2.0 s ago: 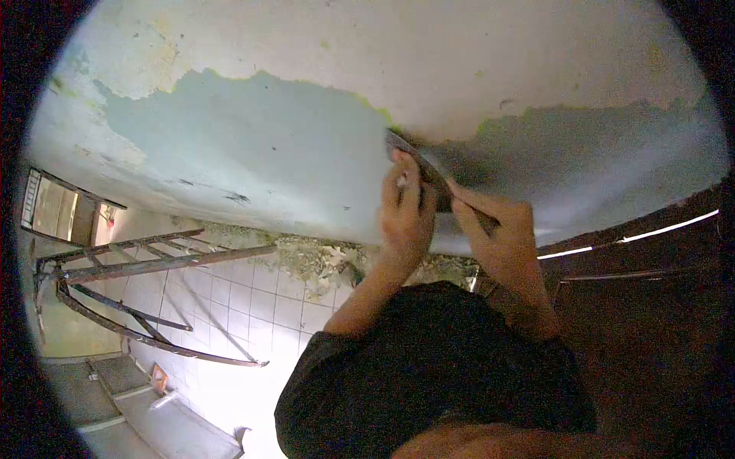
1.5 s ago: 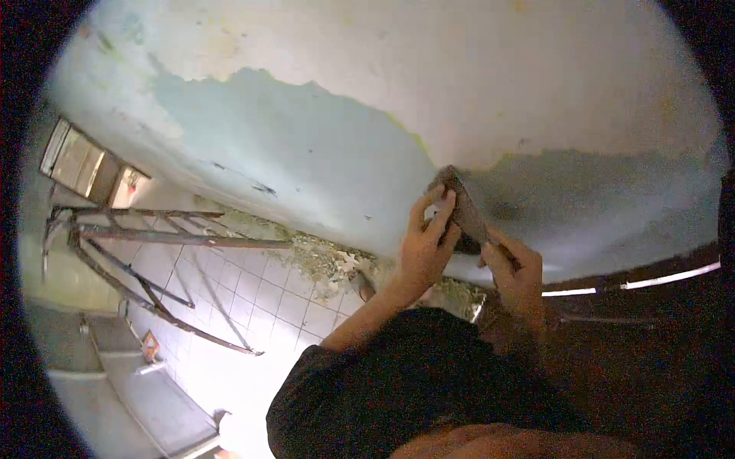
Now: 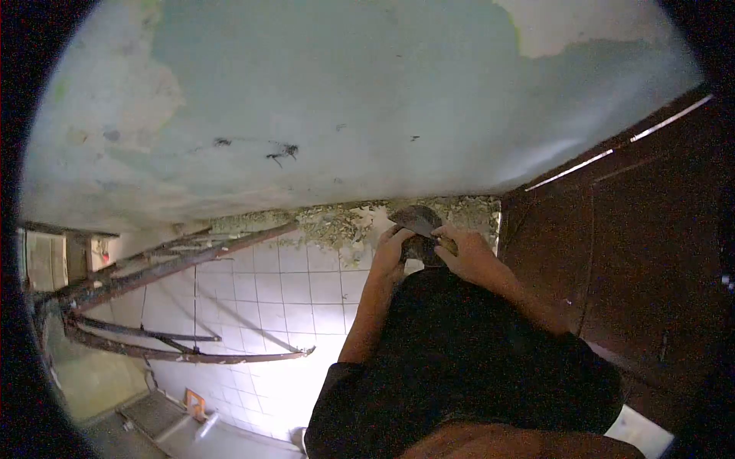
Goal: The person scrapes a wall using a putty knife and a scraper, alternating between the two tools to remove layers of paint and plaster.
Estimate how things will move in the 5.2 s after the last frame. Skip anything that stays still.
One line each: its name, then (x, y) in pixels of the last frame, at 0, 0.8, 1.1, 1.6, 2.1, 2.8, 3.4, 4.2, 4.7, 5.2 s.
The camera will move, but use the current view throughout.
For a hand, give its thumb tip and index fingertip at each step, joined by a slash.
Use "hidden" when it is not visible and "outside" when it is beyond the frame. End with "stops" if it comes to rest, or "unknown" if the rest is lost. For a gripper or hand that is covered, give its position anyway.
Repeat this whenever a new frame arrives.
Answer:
rusty putty knife with wooden handle: (428, 232) (409, 183) (362, 182) (317, 174) (318, 155) (316, 147) (319, 146) (323, 146) (320, 148) (317, 148)
dark flat rectangular scraper: (421, 238) (409, 185) (356, 184) (325, 181) (329, 167) stops
left hand: (411, 231)/(415, 226) (396, 174)/(400, 182) (351, 167)/(360, 178) (322, 157)/(327, 171) (320, 140)/(330, 152) (324, 148)/(329, 157) (320, 146)/(326, 156) (327, 146)/(335, 156) (326, 149)/(333, 159) (323, 146)/(328, 158)
right hand: (438, 250)/(437, 234) (416, 198)/(422, 198) (356, 194)/(363, 184) (312, 181)/(317, 174) (315, 162)/(310, 156) (303, 156)/(305, 156) (306, 155)/(315, 151) stops

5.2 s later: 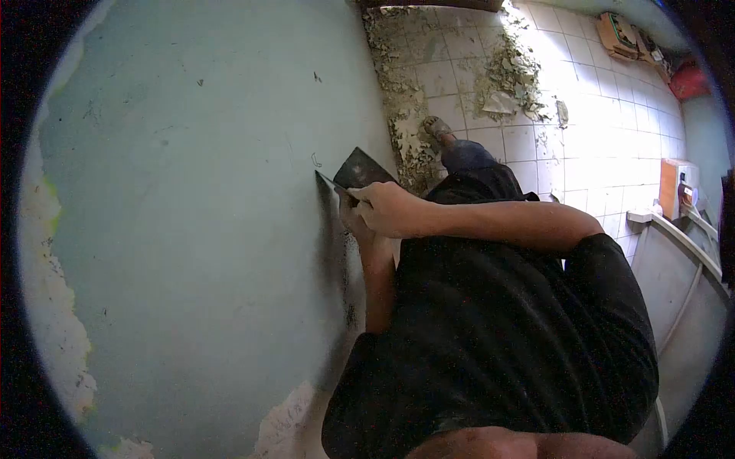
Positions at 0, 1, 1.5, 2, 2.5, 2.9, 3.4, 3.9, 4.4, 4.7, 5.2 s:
rusty putty knife with wooden handle: (343, 192) (384, 163) (255, 61) (292, 57) (255, 78) (269, 87) (276, 85) (274, 78) (310, 67) (346, 101) (401, 68)
dark flat rectangular scraper: (364, 177) (395, 172) (347, 118) (407, 135) (396, 207) (393, 209) (387, 200) (401, 203) (401, 202) (361, 189) (360, 148)
left hand: (340, 186)/(355, 176) (360, 163)/(374, 156) (298, 115)/(314, 113) (363, 132)/(377, 137) (356, 219)/(371, 217) (352, 220)/(369, 221) (349, 201)/(360, 206) (364, 203)/(379, 215) (361, 206)/(377, 215) (328, 198)/(352, 211) (321, 154)/(352, 164)
right hand: (360, 205)/(353, 192) (399, 178)/(411, 171) (280, 46)/(296, 78) (311, 53)/(336, 79) (273, 75)/(294, 97) (292, 93)/(321, 117) (293, 75)/(318, 104) (289, 70)/(316, 96) (330, 54)/(353, 73) (363, 75)/(401, 98) (417, 59)/(434, 58)

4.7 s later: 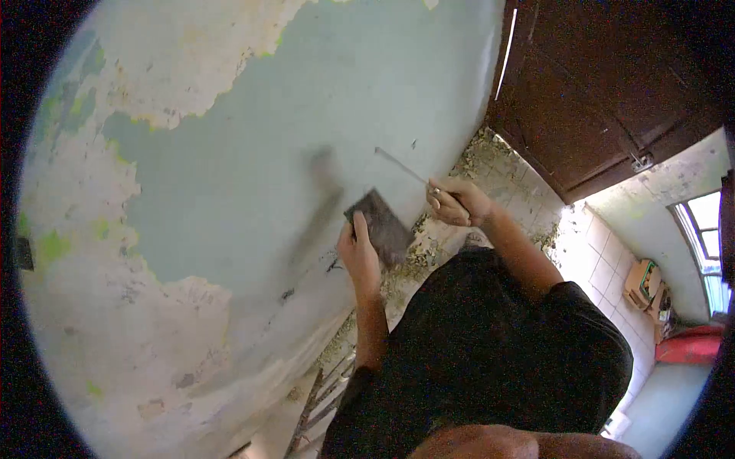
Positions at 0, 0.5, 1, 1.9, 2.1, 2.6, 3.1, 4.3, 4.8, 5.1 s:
rusty putty knife with wooden handle: (419, 178) (461, 188) (483, 177) (471, 175) (451, 204) (454, 183) (436, 143) (452, 73) (473, 68) (475, 64)
dark flat rectangular scraper: (379, 227) (400, 207) (413, 195) (402, 214) (404, 221) (404, 225) (426, 163) (446, 80) (472, 82) (477, 77)
left hand: (359, 214)/(362, 233) (379, 189)/(388, 211) (382, 183)/(387, 207) (377, 200)/(378, 226) (375, 204)/(378, 231) (380, 209)/(386, 219) (400, 147)/(397, 146) (420, 54)/(418, 73) (450, 55)/(449, 69) (453, 51)/(454, 65)
right hand: (439, 173)/(444, 202) (473, 191)/(483, 198) (495, 183)/(499, 192) (484, 190)/(485, 183) (473, 221)/(462, 207) (465, 200)/(467, 173) (448, 152)/(445, 149) (471, 81)/(458, 80) (490, 75)/(479, 74) (492, 72)/(480, 71)

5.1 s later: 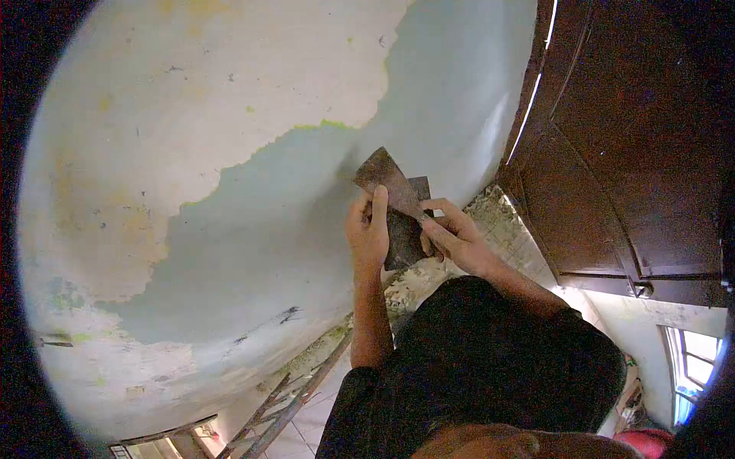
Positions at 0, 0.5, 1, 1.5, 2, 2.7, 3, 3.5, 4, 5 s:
rusty putty knife with wooden handle: (410, 205) (387, 219) (354, 248) (311, 295) (252, 308) (181, 305) (186, 301) (184, 301) (176, 301) (173, 303)
dark flat rectangular scraper: (405, 225) (390, 255) (375, 270) (327, 312) (262, 330) (192, 326) (197, 319) (192, 319) (186, 316) (182, 318)
left hand: (381, 188)/(384, 202) (365, 227)/(370, 236) (350, 249)/(353, 250) (297, 295)/(311, 297) (232, 309)/(248, 311) (159, 301)/(182, 304) (166, 296)/(187, 298) (161, 297)/(183, 299) (156, 296)/(177, 296) (153, 300)/(175, 300)
right hand: (425, 223)/(418, 210) (406, 238)/(396, 222) (376, 267)/(361, 241) (329, 307)/(319, 287) (273, 327)/(270, 311) (209, 326)/(188, 300) (214, 323)/(191, 301) (212, 320)/(189, 298) (198, 321)/(180, 296) (201, 320)/(174, 303)

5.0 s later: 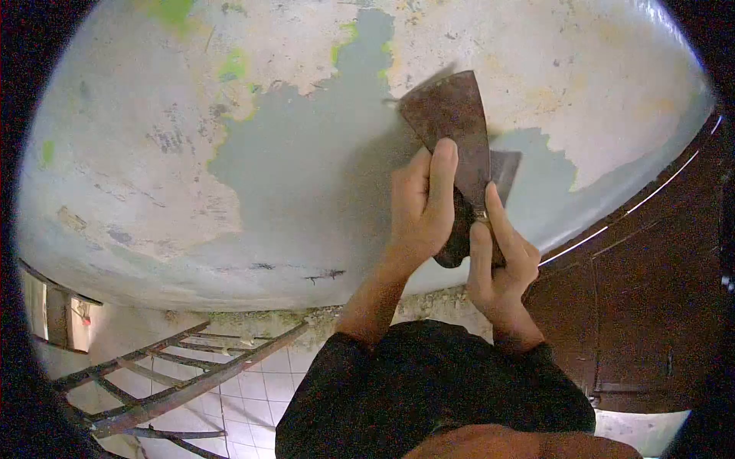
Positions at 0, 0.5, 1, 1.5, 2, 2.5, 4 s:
rusty putty knife with wooden handle: (472, 181) (473, 186) (470, 189) (462, 180) (457, 178) (463, 184) (446, 182)
dark flat rectangular scraper: (469, 205) (473, 214) (473, 217) (468, 211) (458, 206) (471, 211) (440, 206)
left hand: (444, 147)/(451, 177) (444, 153)/(451, 185) (440, 154)/(446, 183) (429, 142)/(437, 171) (425, 137)/(435, 168) (432, 147)/(443, 174) (423, 133)/(417, 166)
right hand: (478, 228)/(490, 185) (479, 235)/(492, 192) (481, 234)/(490, 192) (473, 229)/(483, 185) (466, 222)/(475, 181) (477, 230)/(483, 190) (451, 229)/(462, 188)

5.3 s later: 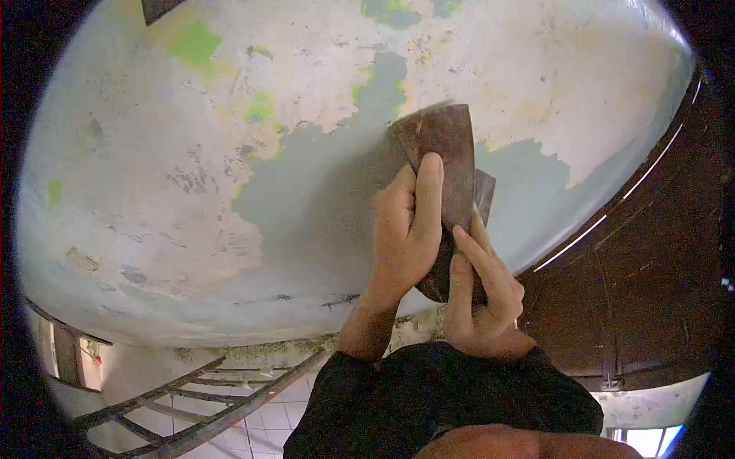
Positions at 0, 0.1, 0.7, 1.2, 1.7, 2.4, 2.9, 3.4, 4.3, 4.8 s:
rusty putty knife with wooden handle: (455, 207) (456, 208) (462, 196) (456, 210) (452, 198) (447, 194) (450, 177) (457, 193) (465, 188) (456, 179)
dark flat rectangular scraper: (449, 234) (448, 232) (455, 228) (449, 235) (444, 224) (441, 220) (444, 212) (447, 224) (459, 216) (453, 207)
left hand: (432, 164)/(439, 191) (433, 164)/(441, 188) (440, 146)/(442, 174) (431, 164)/(434, 182) (424, 148)/(431, 177) (419, 150)/(423, 177) (422, 123)/(420, 153) (429, 136)/(435, 164) (439, 125)/(443, 153) (427, 131)/(436, 166)
right hand: (464, 255)/(464, 225) (464, 253)/(461, 225) (469, 244)/(469, 212) (460, 250)/(459, 223) (457, 247)/(453, 220) (452, 247)/(450, 219) (460, 233)/(456, 199) (461, 239)/(456, 209) (465, 237)/(463, 207) (460, 239)/(454, 211)

